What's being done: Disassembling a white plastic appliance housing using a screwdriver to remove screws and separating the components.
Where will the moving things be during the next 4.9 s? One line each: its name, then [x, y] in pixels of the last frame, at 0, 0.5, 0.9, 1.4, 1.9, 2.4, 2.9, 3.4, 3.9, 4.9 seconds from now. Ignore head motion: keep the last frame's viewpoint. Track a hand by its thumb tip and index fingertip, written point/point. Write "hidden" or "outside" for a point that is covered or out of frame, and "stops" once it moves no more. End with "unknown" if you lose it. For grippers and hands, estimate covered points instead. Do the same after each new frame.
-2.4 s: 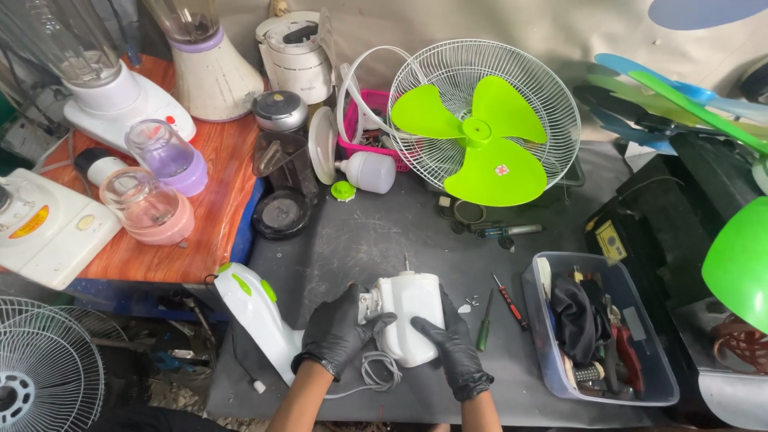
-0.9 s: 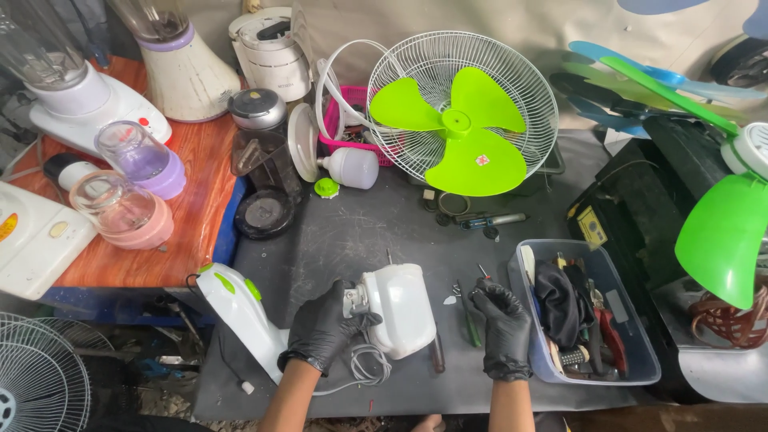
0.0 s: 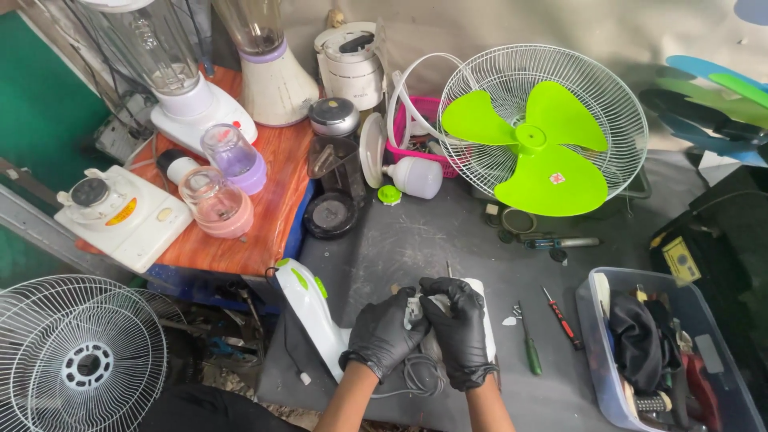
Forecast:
left hand: [427, 316]/[415, 293] [417, 325]/[413, 299] [424, 357]/[402, 356] [422, 342]/[402, 297] [405, 340]/[397, 321] [411, 341]/[400, 319] [413, 342]/[398, 320] [408, 341]/[400, 318] [406, 336]/[399, 318] [405, 334]/[399, 318]
right hand: [424, 299]/[423, 288] [421, 301]/[421, 295] [418, 302]/[417, 293] [405, 308]/[405, 302] stops

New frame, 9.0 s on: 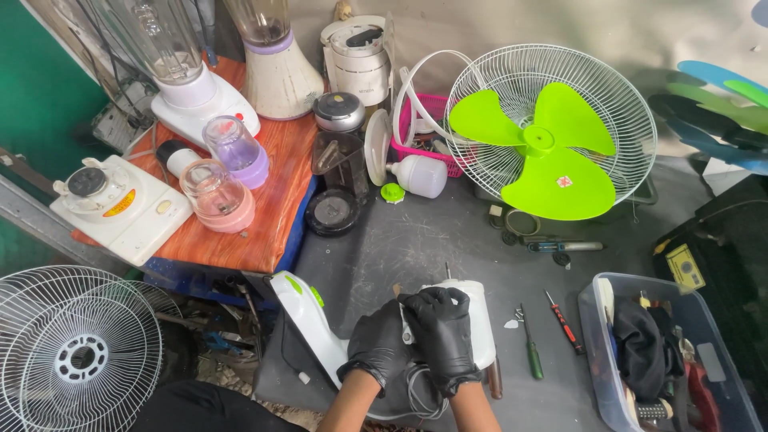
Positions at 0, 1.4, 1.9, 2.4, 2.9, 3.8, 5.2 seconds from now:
brown-handled screwdriver: [494, 377] [494, 377] [494, 377] [494, 377] [494, 377] [494, 377] [506, 348]
left hand: [412, 335]/[403, 316] [415, 338]/[403, 316] [411, 333]/[403, 316] [414, 340]/[402, 305] [413, 335]/[403, 315] [421, 344]/[403, 312] [401, 340]/[399, 286]
right hand: [406, 308]/[401, 299] [406, 306]/[403, 299] [413, 318]/[402, 300] [409, 312]/[402, 302] [408, 307]/[403, 298] [407, 309]/[400, 301] [504, 362]/[505, 368]

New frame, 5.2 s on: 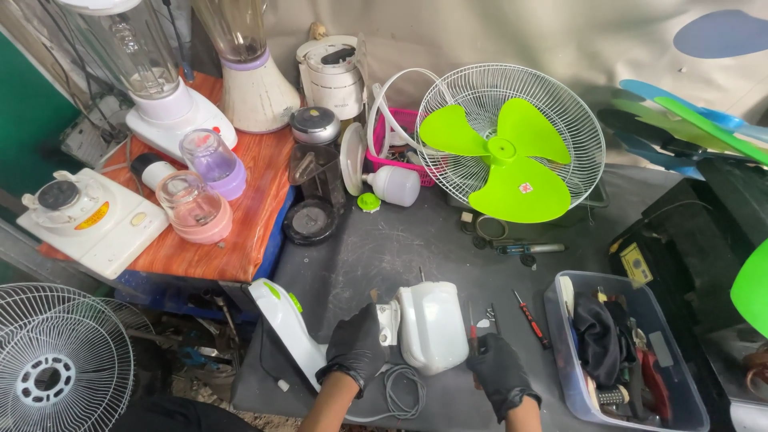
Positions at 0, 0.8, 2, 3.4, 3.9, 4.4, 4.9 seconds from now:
brown-handled screwdriver: [474, 344] [452, 314] [415, 317] [402, 312] stops
left hand: [375, 343]/[373, 290] [377, 341]/[373, 295] [377, 343]/[376, 321] stops
right hand: [473, 358]/[474, 364] [462, 322]/[467, 311] [429, 328]/[418, 312] [405, 318]/[394, 302] [409, 322]/[405, 294] [411, 321]/[402, 301] [411, 324]/[402, 307]

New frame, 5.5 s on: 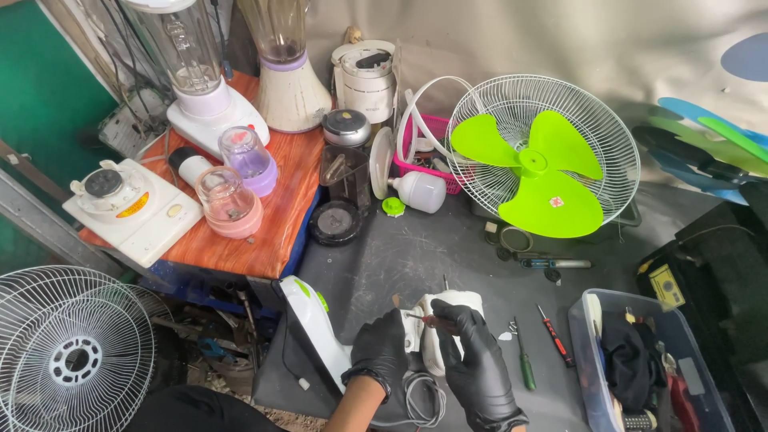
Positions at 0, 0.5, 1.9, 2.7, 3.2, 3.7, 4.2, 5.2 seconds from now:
brown-handled screwdriver: [437, 322] [435, 322] [433, 321] [437, 323] [431, 322] [430, 323] [435, 324] [411, 315]
right hand: [445, 330]/[435, 308] [441, 330]/[429, 307] [433, 329]/[429, 303] [442, 337]/[437, 305] [432, 332]/[429, 311] [433, 331]/[430, 298] [442, 338]/[436, 305] [432, 326]/[422, 324]

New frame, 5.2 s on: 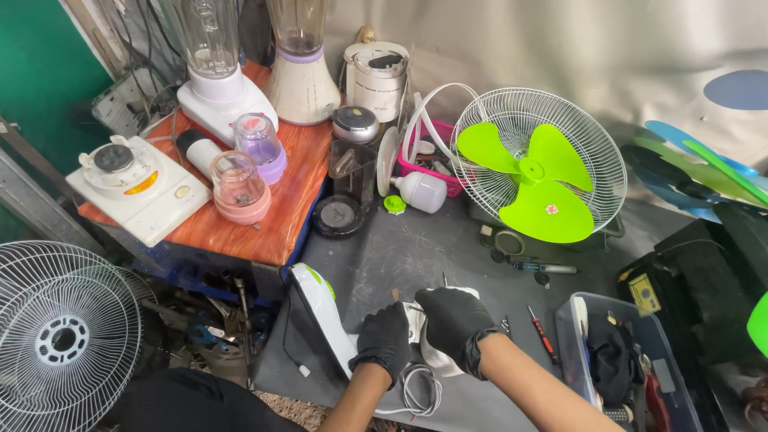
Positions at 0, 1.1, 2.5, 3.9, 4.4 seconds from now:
left hand: [399, 327]/[399, 318] [397, 328]/[397, 316] [400, 330]/[398, 291] [401, 331]/[400, 300] [400, 327]/[398, 293]
right hand: [438, 319]/[428, 316] [444, 320]/[437, 320] [443, 311]/[436, 312] [492, 345]/[480, 340] [493, 346]/[480, 340]

